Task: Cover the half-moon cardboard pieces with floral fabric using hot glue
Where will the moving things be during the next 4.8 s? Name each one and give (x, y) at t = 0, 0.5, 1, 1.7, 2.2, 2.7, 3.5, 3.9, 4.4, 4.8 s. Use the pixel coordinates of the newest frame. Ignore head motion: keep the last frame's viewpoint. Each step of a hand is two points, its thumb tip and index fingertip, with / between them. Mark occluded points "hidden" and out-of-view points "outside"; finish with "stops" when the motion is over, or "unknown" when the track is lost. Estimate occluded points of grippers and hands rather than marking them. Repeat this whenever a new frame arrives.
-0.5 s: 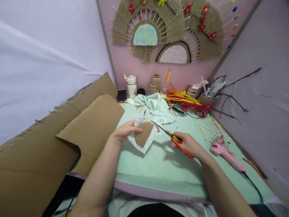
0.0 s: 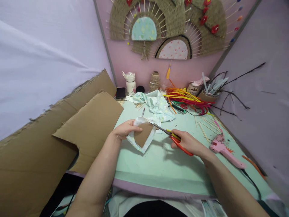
red-handled scissors: (171, 134) (169, 134) (171, 135) (167, 130) (164, 131) (161, 135) (161, 137) (163, 135) stops
half-moon cardboard with floral fabric backing: (143, 134) (143, 136) (143, 137) (147, 110) (145, 110) (140, 112) (141, 111) (144, 114) stops
left hand: (143, 130)/(146, 127) (144, 132)/(147, 128) (145, 132)/(147, 128) (134, 110)/(140, 107) (134, 110)/(138, 106) (140, 113)/(138, 108) (138, 112)/(139, 103) (142, 115)/(143, 105) stops
right hand: (171, 144)/(175, 141) (169, 144)/(174, 140) (170, 142)/(175, 143) (163, 130)/(165, 136) (161, 129)/(160, 137) (157, 134)/(158, 141) (159, 139)/(155, 143) (160, 138)/(158, 141) (160, 137)/(161, 143) (160, 138)/(163, 144)

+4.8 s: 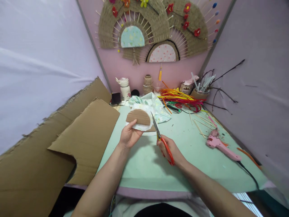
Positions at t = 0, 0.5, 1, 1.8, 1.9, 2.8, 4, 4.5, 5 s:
left hand: (137, 119)/(136, 109) (136, 119)/(135, 109) (136, 119)/(135, 109) (139, 121)/(139, 111) (139, 121)/(139, 111) (135, 118)/(137, 111) (137, 120)/(140, 114) stops

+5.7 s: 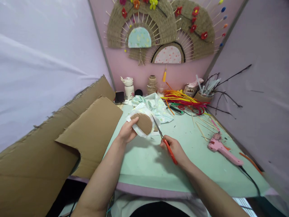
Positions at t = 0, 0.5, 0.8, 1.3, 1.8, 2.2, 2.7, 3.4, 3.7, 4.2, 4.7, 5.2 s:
half-moon cardboard with floral fabric backing: (143, 123) (142, 123) (143, 125) (143, 126) (143, 126) (143, 126) (143, 126) (142, 127) (143, 127) (143, 129) (143, 129) (144, 131)
left hand: (139, 117)/(142, 113) (138, 117)/(141, 113) (140, 118)/(142, 115) (140, 119)/(143, 116) (140, 118)/(142, 115) (141, 120)/(143, 117) (140, 119)/(143, 116) (140, 120)/(143, 118) (141, 121)/(144, 119) (141, 121)/(144, 119) (141, 121)/(144, 119) (143, 125)/(146, 123)

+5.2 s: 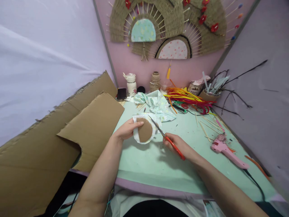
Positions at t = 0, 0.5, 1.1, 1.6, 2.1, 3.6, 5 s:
half-moon cardboard with floral fabric backing: (144, 129) (144, 130) (144, 132) (144, 132) (141, 131) (141, 137) (142, 138)
left hand: (144, 122)/(147, 120) (144, 123)/(146, 121) (145, 126)/(148, 125) (145, 126)/(148, 125) (143, 125)/(145, 123) (146, 130)/(148, 129) (146, 132)/(151, 129)
right hand: (164, 143)/(166, 145) (164, 143)/(171, 144) (165, 145)/(168, 145) (166, 145)/(171, 145) (167, 144)/(171, 145) (167, 147)/(172, 145) (167, 148)/(173, 144)

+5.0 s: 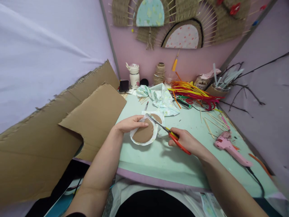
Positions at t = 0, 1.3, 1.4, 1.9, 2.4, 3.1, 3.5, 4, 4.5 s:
red-handled scissors: (170, 132) (170, 132) (170, 133) (169, 134) (177, 126) (171, 129) (169, 129) (166, 132) (168, 132)
half-moon cardboard with floral fabric backing: (144, 131) (144, 131) (143, 132) (143, 137) (150, 114) (145, 109) (141, 105) (140, 103) (143, 106)
left hand: (149, 125)/(154, 122) (148, 120)/(152, 122) (148, 121)/(152, 123) (151, 127)/(154, 130) (146, 116)/(148, 110) (142, 107)/(144, 103) (142, 107)/(140, 99) (141, 106)/(138, 96) (144, 108)/(141, 98)
right hand: (168, 142)/(175, 139) (169, 142)/(173, 140) (169, 142)/(172, 140) (169, 143)/(173, 141) (172, 130)/(177, 134) (166, 132)/(170, 136) (164, 134)/(168, 137) (164, 141)/(163, 138) (164, 139)/(166, 139)

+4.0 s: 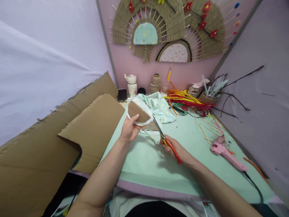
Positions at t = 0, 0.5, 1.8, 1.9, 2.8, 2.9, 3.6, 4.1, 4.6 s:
half-moon cardboard with floral fabric backing: (139, 112) (141, 114) (142, 115) (142, 115) (142, 115) (142, 116) (144, 116) (144, 117) (147, 120)
left hand: (139, 115)/(136, 106) (142, 116)/(140, 107) (143, 117)/(140, 108) (143, 117)/(141, 108) (143, 117)/(141, 108) (143, 117)/(141, 108) (146, 119)/(144, 110) (146, 119)/(144, 110) (149, 121)/(147, 113)
right hand: (163, 148)/(162, 145) (162, 146)/(165, 146) (162, 145)/(165, 147) (161, 145)/(165, 147) (162, 145)/(165, 147) (162, 145)/(166, 147) (162, 144)/(169, 147) (162, 145)/(166, 147) (162, 144)/(166, 146)

